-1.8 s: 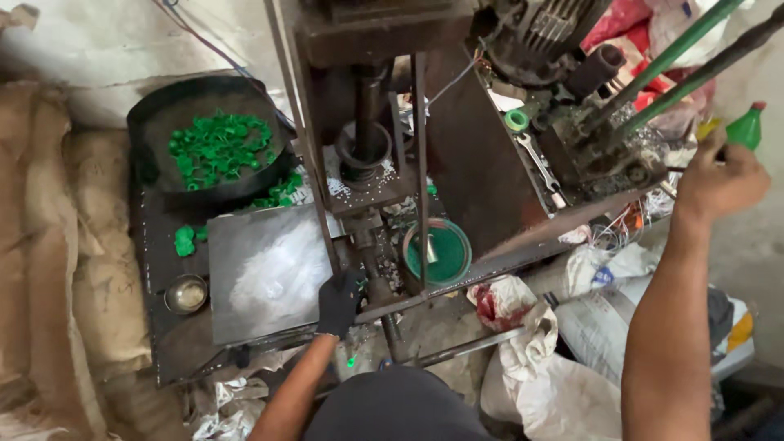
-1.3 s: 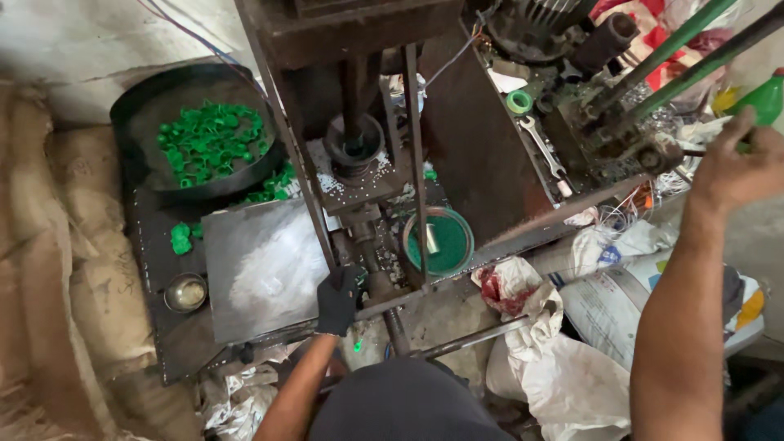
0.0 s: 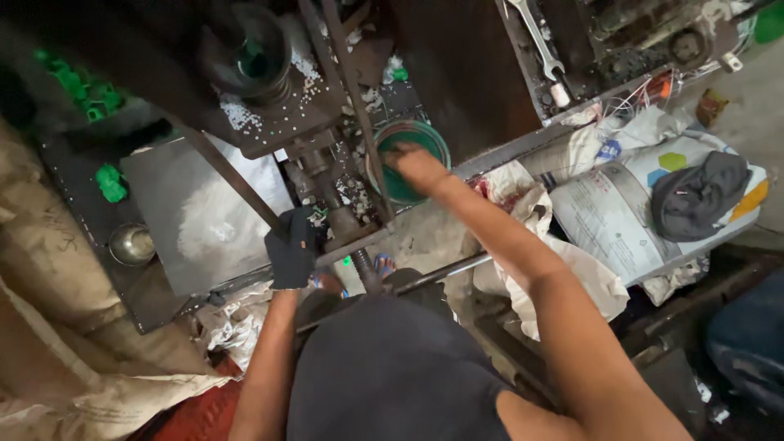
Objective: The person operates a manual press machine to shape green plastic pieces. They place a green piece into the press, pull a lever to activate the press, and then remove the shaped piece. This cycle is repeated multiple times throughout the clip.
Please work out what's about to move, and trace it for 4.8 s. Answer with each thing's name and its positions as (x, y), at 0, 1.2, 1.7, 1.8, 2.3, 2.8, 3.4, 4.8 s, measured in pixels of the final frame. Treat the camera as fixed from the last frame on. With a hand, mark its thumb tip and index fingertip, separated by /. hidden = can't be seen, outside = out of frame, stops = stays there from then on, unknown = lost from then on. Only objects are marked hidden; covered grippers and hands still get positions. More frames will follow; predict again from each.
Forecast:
small steel cup: (390, 158) (316, 40) (320, 19) (320, 19) (419, 97) (397, 156) stops
steel T-bar screw handle: (386, 294) (386, 294) (386, 294) (386, 294) (386, 294) (386, 294) (391, 295) (362, 293)
left hand: (301, 214)/(309, 214) (310, 218)/(318, 219) (307, 218)/(314, 212) (309, 218)/(316, 214) (307, 221)/(311, 219) (298, 276)/(289, 260) (320, 328)/(313, 325) (266, 226)/(277, 226)
right hand: (398, 168)/(383, 160) (313, 87)/(270, 26) (302, 61)/(248, 11) (302, 50)/(242, 5) (389, 135)/(423, 101) (507, 221)/(510, 217) (544, 221)/(532, 237) (320, 205)/(324, 216)

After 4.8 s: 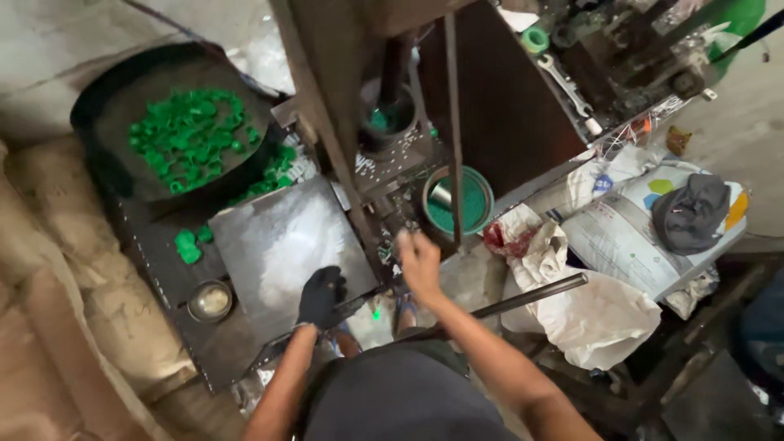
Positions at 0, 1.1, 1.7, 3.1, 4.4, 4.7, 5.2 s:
steel mold half with pins: hidden (312, 231) (274, 273) (287, 260) (277, 267) (273, 271) (274, 277)
steel mold half with holes: hidden (331, 221) (293, 279) (286, 269) (300, 288) (313, 263) (302, 246)
left hand: (334, 271)/(340, 270) (326, 248)/(285, 224) (257, 297)/(271, 310) (297, 269)/(258, 245) (260, 236)/(249, 248) (264, 243)/(253, 255) (262, 241)/(252, 256)
right hand: (400, 238)/(401, 249) (417, 204)/(414, 205) (298, 309)/(305, 256) (295, 295)/(314, 243) (309, 308)/(312, 251) (334, 281)/(313, 238) (296, 298)/(299, 277)

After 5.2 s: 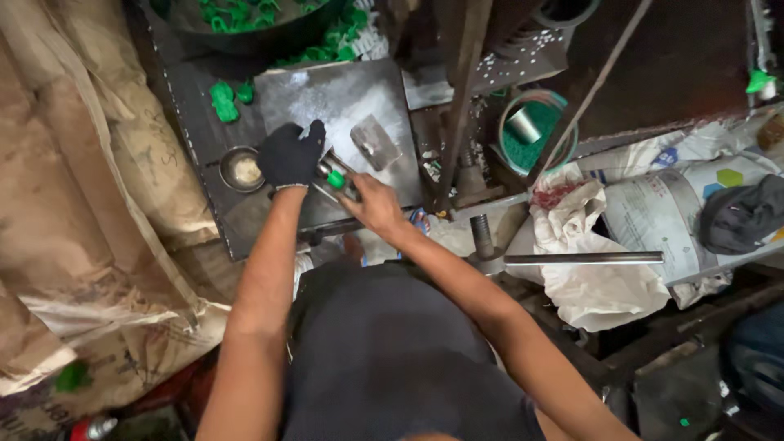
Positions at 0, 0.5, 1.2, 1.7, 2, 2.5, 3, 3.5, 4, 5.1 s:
steel mold half with pins: (321, 168) (318, 172) (322, 183) (317, 180) (321, 172) (341, 168) (347, 158) (376, 106) (414, 77) hidden
steel mold half with holes: (375, 142) (375, 142) (375, 142) (355, 139) (359, 141) (366, 174) (368, 174) (397, 119) (420, 96) hidden
green molded plastic piece: (336, 179) (364, 210) (355, 151) hidden hidden hidden hidden hidden hidden hidden
left hand: (320, 123)/(302, 136) (314, 126)/(297, 135) (305, 152)/(294, 157) (310, 165)/(293, 163) (305, 159)/(288, 158) (326, 143)/(324, 133) (364, 193)/(320, 149) (414, 142)/(362, 106) (413, 115)/(378, 54) (436, 102)/(422, 78)
right hand: (340, 197)/(347, 176) (361, 216)/(367, 210) (355, 153)/(350, 162) (377, 163)/(355, 98) (378, 161)/(360, 105) (361, 203)/(376, 140) (448, 191)/(452, 181) (475, 171)/(478, 167) (472, 172)/(476, 171) (470, 165)/(476, 172)

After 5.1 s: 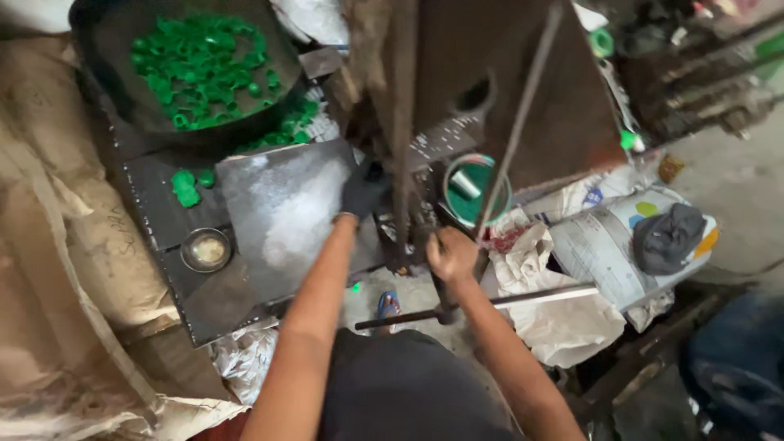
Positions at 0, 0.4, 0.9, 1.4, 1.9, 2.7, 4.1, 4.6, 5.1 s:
steel T-bar screw handle: (446, 312) (498, 343) (465, 314) (455, 317) (460, 319) (471, 324) stops
left hand: (390, 176)/(374, 157) (315, 254)/(315, 244) (357, 332)/(348, 321) (403, 345)/(387, 338) (353, 383)/(338, 374) (422, 220)/(426, 226) (416, 231)/(420, 234) stops
right hand: (428, 232)/(435, 237) (491, 318)/(497, 300) (409, 301)/(389, 314) (604, 282)/(579, 275) (546, 238)/(554, 250) (553, 233)/(554, 237) outside outside outside

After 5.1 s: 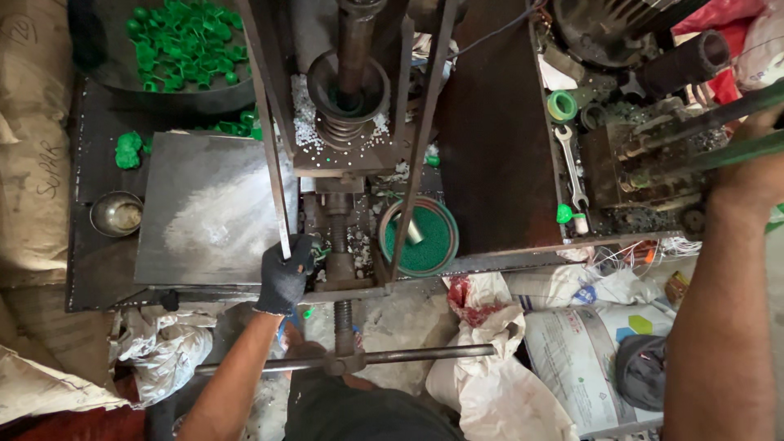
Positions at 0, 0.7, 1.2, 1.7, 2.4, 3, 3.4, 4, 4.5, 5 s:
steel T-bar screw handle: (344, 361) (344, 361) (344, 361) (344, 361) (344, 361) (344, 361) (344, 361) (355, 346) (360, 344) (345, 337)
black-handled control lever: hidden hidden hidden (773, 125) (782, 130) (771, 213) outside hidden hidden hidden
left hand: (308, 240)/(317, 244) (306, 239)/(314, 245) (307, 241)/(314, 245) (311, 240)/(317, 246) (311, 245)/(320, 242) (312, 235)/(316, 242) (282, 286)/(284, 277) (262, 356)/(255, 346) (273, 346)/(265, 344) (301, 335)/(296, 335)
right hand: (753, 102)/(738, 98) (736, 124)/(752, 132) (748, 121)/(750, 125) (754, 116)/(757, 115) (769, 111)/(768, 114) (771, 194)/(772, 211) outside (525, 306)/(508, 304) (513, 317)/(498, 333) (213, 383)/(210, 373)

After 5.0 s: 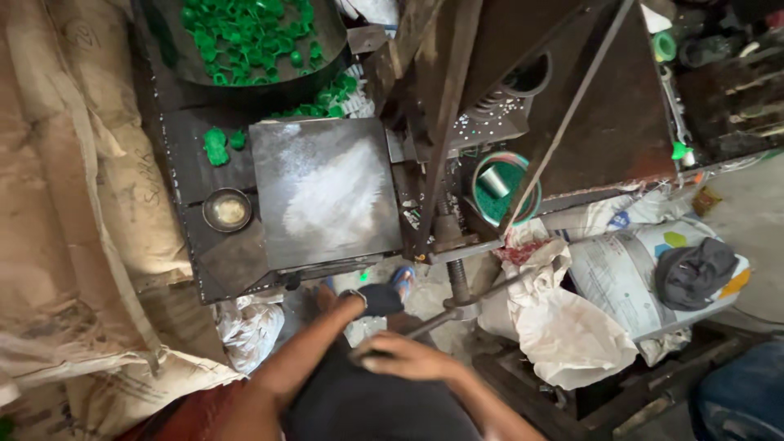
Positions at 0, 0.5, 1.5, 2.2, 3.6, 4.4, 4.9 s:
steel mold half with holes: hidden hidden hidden (338, 212) (338, 215) (333, 211) (320, 210)
left hand: (400, 309)/(393, 309) (337, 242)/(340, 235) (393, 168)/(378, 149) (299, 226)/(284, 214) (340, 225)/(308, 185) (333, 222)/(299, 187) (316, 159)/(297, 167)
right hand: (372, 368)/(362, 359) (361, 293)/(363, 298) (435, 157)/(431, 155) (356, 246)/(360, 223) (319, 235)/(356, 190) (319, 234)/(349, 184) (312, 234)/(340, 176)

